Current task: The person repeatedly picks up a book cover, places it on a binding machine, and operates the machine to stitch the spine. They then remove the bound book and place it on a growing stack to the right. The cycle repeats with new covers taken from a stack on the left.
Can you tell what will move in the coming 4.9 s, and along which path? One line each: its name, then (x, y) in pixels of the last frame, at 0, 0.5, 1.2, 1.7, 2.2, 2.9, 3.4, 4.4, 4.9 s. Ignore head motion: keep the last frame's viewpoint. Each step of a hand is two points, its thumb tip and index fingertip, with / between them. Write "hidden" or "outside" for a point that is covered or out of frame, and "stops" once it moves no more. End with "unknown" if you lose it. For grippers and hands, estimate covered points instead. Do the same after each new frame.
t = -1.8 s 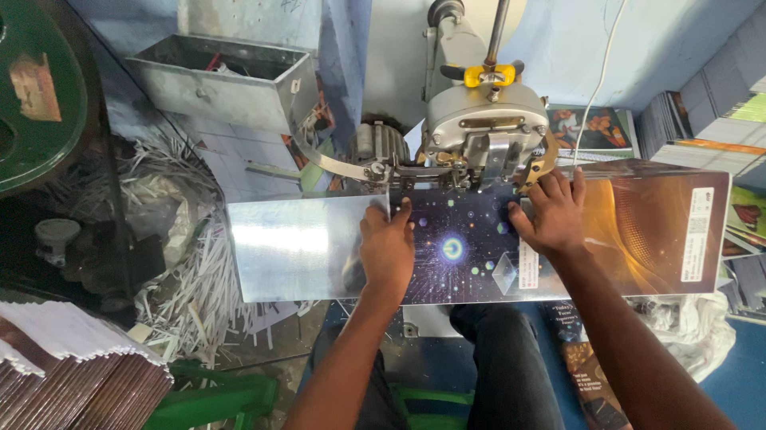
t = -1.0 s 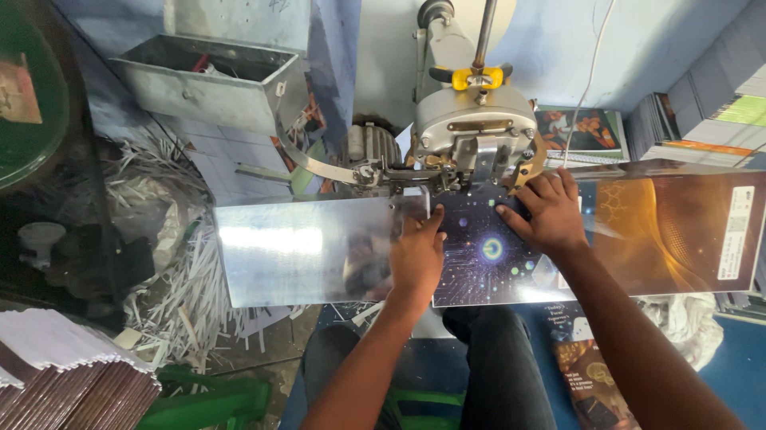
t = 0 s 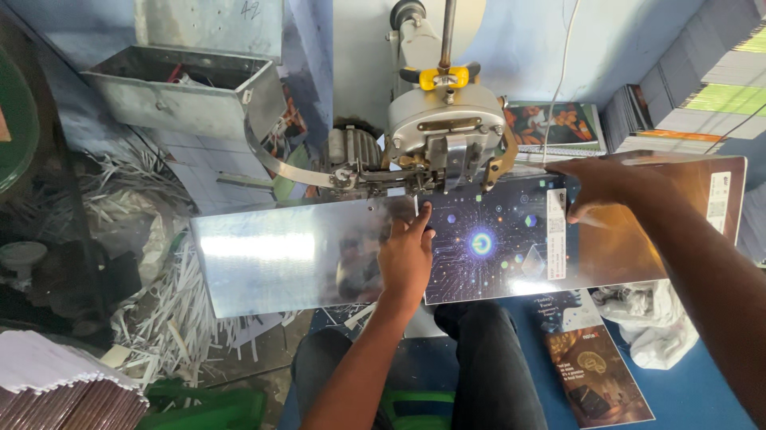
long notebook with navy and brown glossy cover: (580, 227) (600, 235) (694, 257) outside outside (716, 291) (696, 282) (738, 291) (710, 284)
left hand: (431, 233)/(429, 205) (439, 239)/(437, 211) (499, 264)/(493, 226) (554, 266)/(545, 244) (622, 229)/(633, 204) (646, 254)/(627, 218) (569, 216)/(579, 198) (556, 210)/(558, 185) (571, 207)/(576, 197)
right hand: (576, 224)/(548, 166) (585, 218)/(572, 174) (705, 250)/(710, 237) outside (756, 226)/(727, 208) (675, 252)/(640, 245) (671, 262)/(633, 256) (684, 275)/(638, 267) (699, 250)/(648, 245)

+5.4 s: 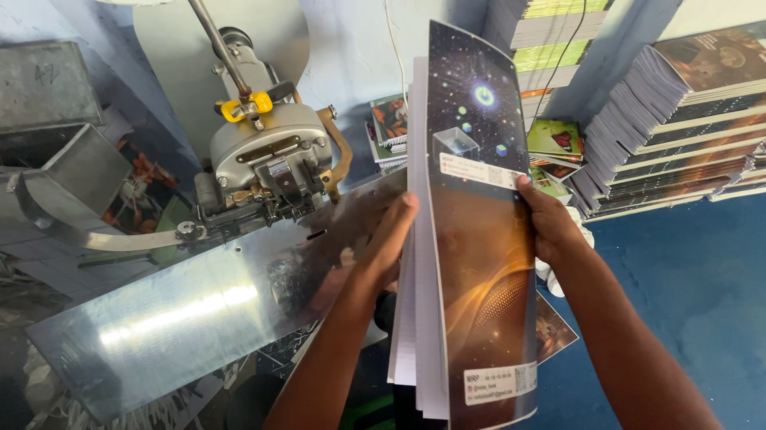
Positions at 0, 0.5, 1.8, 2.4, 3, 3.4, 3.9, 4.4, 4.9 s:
long notebook with navy and brown glossy cover: (479, 209) (496, 206) (621, 212) (484, 286) stops
left hand: (410, 195)/(433, 198) (449, 226)/(439, 206) (430, 215)/(419, 191) (431, 216)/(420, 191) (403, 228)/(392, 202) (328, 251)/(317, 229) (246, 274)/(234, 264) (140, 315)/(126, 317) outside
right hand: (523, 177)/(503, 188) (535, 196)/(526, 173) (583, 242)/(564, 208) (525, 231)/(530, 200) (446, 194)/(450, 156) (395, 207)/(397, 171) (323, 242)/(306, 220) (229, 269)/(201, 246) (216, 274)/(197, 238)

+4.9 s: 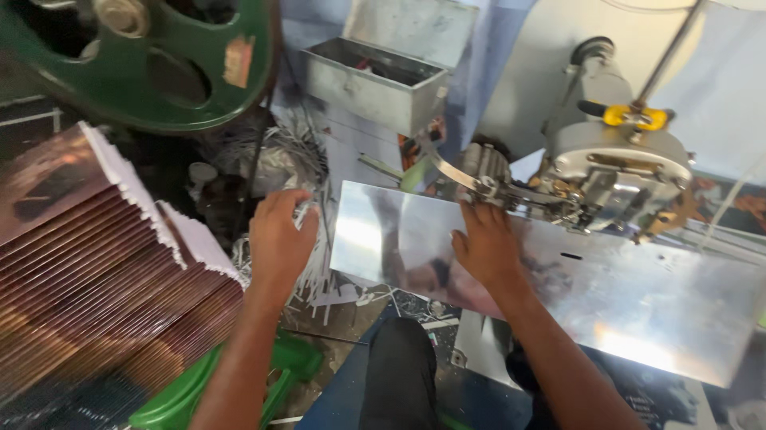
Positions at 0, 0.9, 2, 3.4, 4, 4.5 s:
long notebook with navy and brown glossy cover: (42, 185) (42, 185) outside (84, 230) (76, 226) (103, 222)
left hand: (315, 210)/(305, 197) (97, 218)/(22, 176) (129, 219)/(108, 204) (196, 155)/(181, 161) (186, 148)/(165, 146) (204, 152)/(185, 151)
right hand: (455, 234)/(464, 200) (456, 234)/(465, 201) (319, 207)/(320, 201) (289, 169)/(285, 164) (291, 175)/(303, 140) (291, 192)/(289, 203)

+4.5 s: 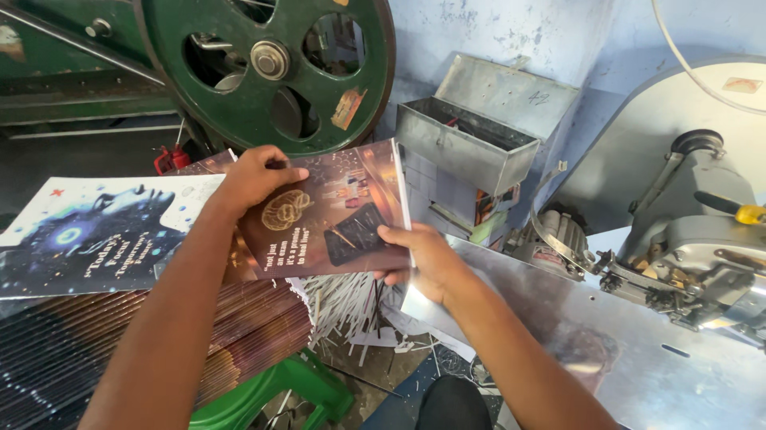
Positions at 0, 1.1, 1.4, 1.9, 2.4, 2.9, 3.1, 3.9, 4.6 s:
long notebook with navy and brown glossy cover: (221, 227) (325, 231) (328, 226) (343, 218) (354, 201) (352, 189) (362, 189) (379, 218) (377, 233)
left hand: (304, 178)/(287, 174) (274, 164)/(233, 155) (240, 144)/(203, 142) (197, 167)/(172, 177) (131, 142)/(149, 116) (165, 98)/(152, 64) (195, 81)/(176, 47) (249, 119)/(248, 94) (257, 143)/(257, 123)
right hand: (382, 228)/(374, 237) (508, 277)/(496, 281) (512, 279)/(502, 282) (521, 275)/(516, 282) (530, 263)/(522, 274) (539, 254)/(522, 265) (570, 244)/(524, 261) (558, 292)/(552, 315) (529, 286)/(526, 301)

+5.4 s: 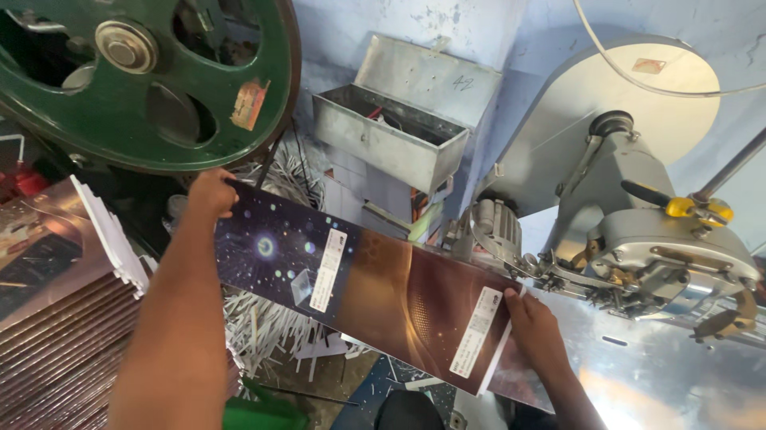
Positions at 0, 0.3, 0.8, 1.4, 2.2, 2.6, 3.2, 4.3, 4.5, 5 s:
long notebook with navy and brown glossy cover: (357, 282) (376, 295) (393, 304) (423, 310) (442, 316) (444, 319) (455, 323) (513, 340) (534, 344) (555, 351)
left hand: (234, 198)/(235, 179) (265, 222)/(261, 214) (279, 231)/(274, 213) (310, 239)/(313, 216) (324, 243)/(328, 222) (325, 243)/(330, 222) (333, 246)/(338, 224) (377, 260)/(379, 235) (394, 264)/(396, 238) (412, 273)/(414, 242)
right hand: (511, 292)/(507, 306) (534, 296)/(540, 320) (551, 301)/(562, 323) (595, 312)/(601, 330) (614, 318)/(629, 297) (620, 328)/(627, 307) (633, 334)/(640, 308) (708, 351)/(705, 323) (736, 357)/(732, 329) (759, 361)/(758, 336)

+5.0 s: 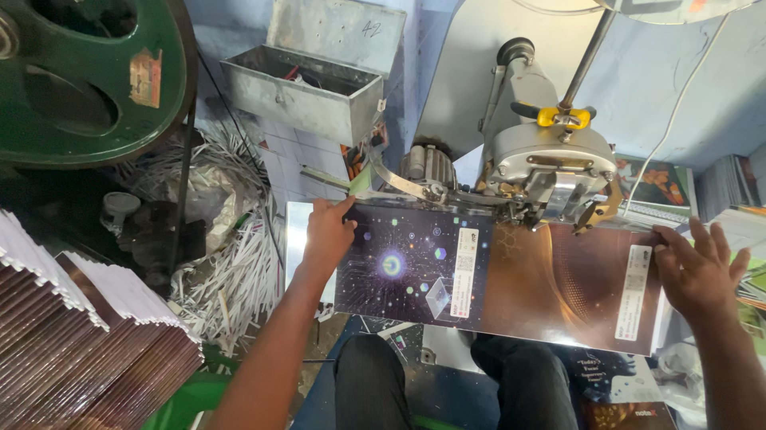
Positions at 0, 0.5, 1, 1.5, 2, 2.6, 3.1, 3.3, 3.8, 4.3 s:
long notebook with navy and brown glossy cover: (491, 275) (519, 282) (546, 286) (558, 289) (590, 289) (612, 290) (647, 296) (650, 296) (653, 298) (673, 310)
left hand: (353, 224)/(351, 193) (378, 235)/(374, 216) (398, 246)/(400, 219) (410, 247)/(412, 222) (443, 250)/(449, 226) (459, 252)/(468, 229) (488, 258)/(496, 233) (493, 259)/(499, 235) (494, 260)/(500, 233) (497, 269)/(500, 237)
right hand: (660, 254)/(661, 233) (577, 241)/(587, 237) (568, 245)/(583, 237) (558, 244)/(572, 225) (551, 246)/(564, 223) (531, 248)/(551, 222) (544, 256)/(560, 224) (546, 256)/(562, 223) (584, 274)/(585, 227) (685, 288)/(668, 242)

